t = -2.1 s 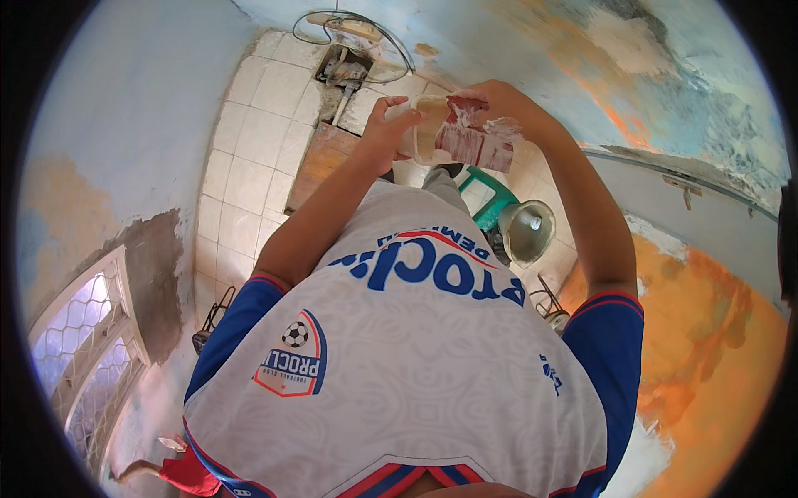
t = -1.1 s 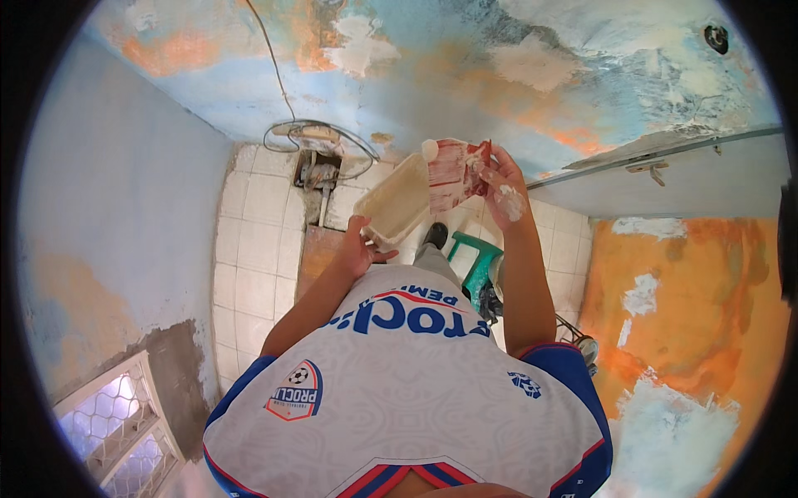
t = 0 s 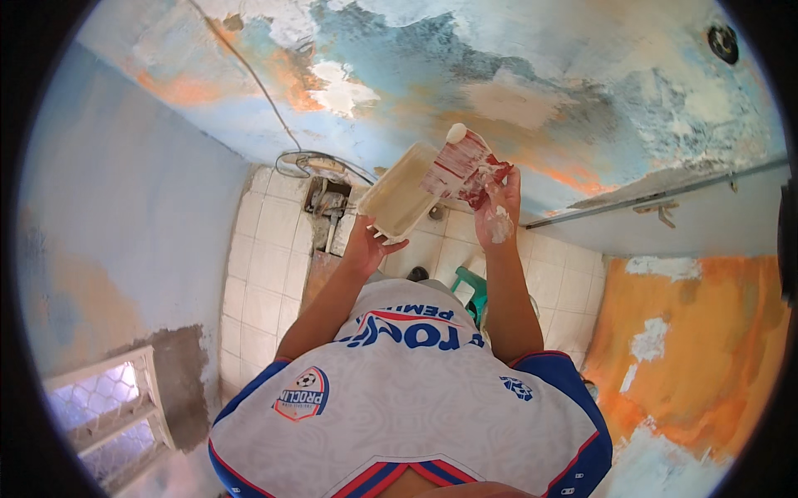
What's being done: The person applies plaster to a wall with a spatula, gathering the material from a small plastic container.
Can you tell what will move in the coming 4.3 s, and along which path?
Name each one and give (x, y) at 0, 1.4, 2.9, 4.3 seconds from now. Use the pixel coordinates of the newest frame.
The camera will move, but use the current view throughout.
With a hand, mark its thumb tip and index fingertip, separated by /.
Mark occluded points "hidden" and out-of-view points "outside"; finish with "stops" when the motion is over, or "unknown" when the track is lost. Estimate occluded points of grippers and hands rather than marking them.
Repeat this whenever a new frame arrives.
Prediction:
beige rectangular plastic container: (401, 192) (279, 170) (208, 156) (206, 154)
red plaster-stained spatula: (465, 168) (288, 122) (283, 66) (282, 52)
left hand: (371, 216)/(381, 205) (253, 193)/(266, 188) (182, 162)/(194, 163) (180, 162)/(195, 164)
right hand: (488, 178)/(498, 166) (305, 120)/(305, 105) (269, 81)/(270, 67) (272, 73)/(271, 53)

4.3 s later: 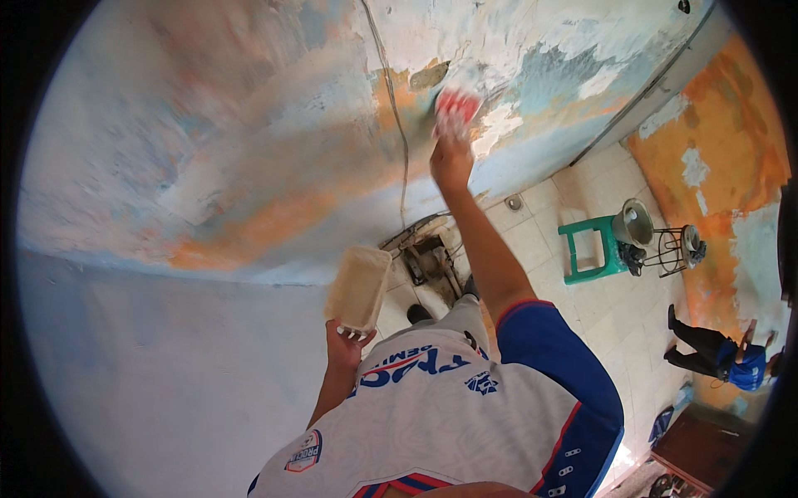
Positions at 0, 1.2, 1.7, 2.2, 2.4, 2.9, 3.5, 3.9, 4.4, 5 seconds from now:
beige rectangular plastic container: (358, 289) (356, 281) (357, 285) (355, 285) (354, 282) (356, 281) (358, 287) (358, 283) (387, 259) (433, 234)
red plaster-stained spatula: (456, 110) (482, 123) (453, 139) (439, 164) (507, 98) (492, 111) (500, 103) (460, 190) (414, 228) (536, 199)
left hand: (336, 319)/(344, 311) (333, 310)/(339, 303) (336, 314)/(341, 305) (334, 312)/(340, 305) (332, 312)/(340, 305) (334, 308)/(342, 302) (338, 316)/(343, 307) (338, 315)/(340, 305) (358, 290)/(353, 277) (415, 264)/(396, 253)
right hand: (446, 139)/(445, 115) (478, 148)/(478, 124) (453, 160)/(454, 135) (444, 177)/(445, 154) (484, 124)/(486, 104) (481, 138)/(479, 121) (485, 133)/(489, 107) (460, 199)/(460, 182) (444, 246)/(430, 236) (537, 208)/(525, 199)

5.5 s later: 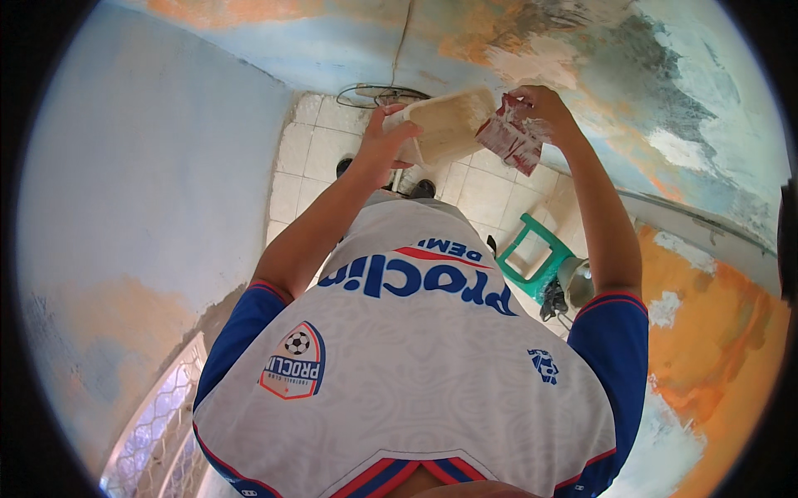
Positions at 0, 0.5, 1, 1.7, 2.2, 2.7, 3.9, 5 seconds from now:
beige rectangular plastic container: (444, 127) (426, 144) (357, 159) (305, 146) (317, 140) (318, 125) (419, 115) (402, 117)
red plaster-stained spatula: (512, 134) (472, 156) (400, 181) (331, 183) (342, 130) (443, 68) (630, 67) (608, 78)
left hand: (418, 127)/(402, 110) (421, 136)/(407, 119) (343, 159)/(336, 138) (274, 152)/(275, 144) (284, 151)/(292, 143) (276, 145)/(293, 136) (375, 127)/(383, 122) (363, 133)/(365, 127)
right hand: (515, 113)/(507, 100) (472, 129)/(469, 128) (401, 157)/(397, 155) (341, 165)/(343, 152) (366, 130)/(370, 104) (466, 79)/(476, 49) (609, 74)/(640, 67) (603, 94)/(625, 74)

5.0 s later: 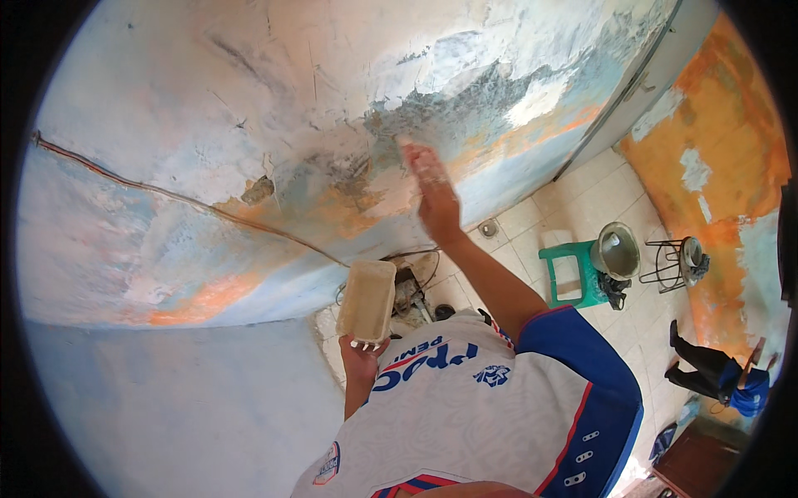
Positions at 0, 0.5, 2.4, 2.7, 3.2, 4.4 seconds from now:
beige rectangular plastic container: (368, 303) (373, 299) (317, 348) (303, 368) (315, 385) (360, 363)
red plaster-stained spatula: (420, 163) (428, 170) (358, 326) (293, 390) (312, 381) (348, 371)
left hand: (351, 335)/(355, 325) (354, 332)/(360, 322) (304, 381)/(301, 367) (290, 395)/(282, 372) (299, 404)/(291, 380) (334, 389)/(328, 361)
right hand: (433, 172)/(422, 147) (439, 179)/(427, 156) (377, 337)/(374, 330) (308, 388)/(291, 383) (324, 378)/(312, 375) (372, 381)/(359, 369)

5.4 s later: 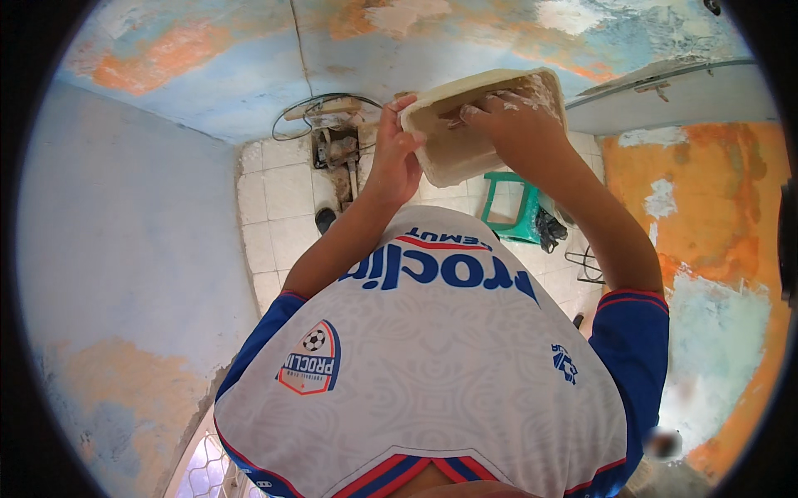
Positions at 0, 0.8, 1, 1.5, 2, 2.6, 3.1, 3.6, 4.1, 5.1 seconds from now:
beige rectangular plastic container: (480, 126) (398, 131) (418, 150) (549, 214) (578, 213) (571, 172) (546, 172) (554, 184) (555, 186) (551, 190)
red plaster-stained spatula: (464, 113) (385, 114) (406, 141) (543, 210) (595, 217) (573, 166) (547, 166) (554, 178) (555, 180) (551, 184)
small blue and white plastic bottle: hidden hidden hidden hidden hidden (589, 183) (562, 189) hidden hidden hidden
left hand: (419, 138)/(415, 100) (340, 142)/(345, 104) (361, 155)/(366, 118) (506, 213)/(505, 175) (552, 208)/(545, 183) (549, 160)/(545, 144) (536, 167)/(524, 154) (551, 182)/(537, 175) (552, 187)/(538, 178) (549, 193)/(536, 186)
right hand: (491, 133)/(467, 115) (421, 123)/(400, 107) (442, 151)/(418, 132) (565, 228)/(554, 207) (613, 224)/(607, 215) (610, 228)/(615, 221) (549, 199)/(548, 190) (537, 204)/(537, 203) stops

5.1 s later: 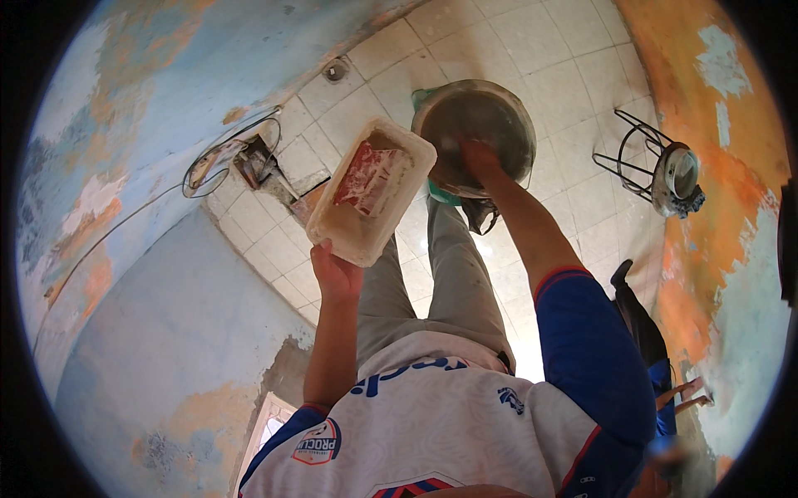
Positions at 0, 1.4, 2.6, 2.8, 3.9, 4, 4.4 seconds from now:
beige rectangular plastic container: (372, 192) (375, 185) (414, 170) (423, 169) (435, 170) (433, 169) (432, 163)
red plaster-stained spatula: (372, 178) (371, 175) (406, 160) (416, 158) (425, 161) (425, 161) (421, 156)
small blue and white plastic bottle: hidden (483, 146) (465, 192) (439, 211) (425, 216) (425, 218) (421, 223)
left hand: (326, 240)/(333, 208) (339, 227)/(332, 201) (375, 212)/(364, 188) (383, 213)/(369, 186) (398, 212)/(387, 186) (396, 212)/(385, 186) (399, 205)/(388, 182)
right hand: (464, 151)/(456, 134) (501, 159)/(488, 132) (493, 200)/(481, 168) (471, 217)/(451, 190) (468, 223)/(448, 191) (468, 228)/(449, 195) (464, 233)/(442, 198)

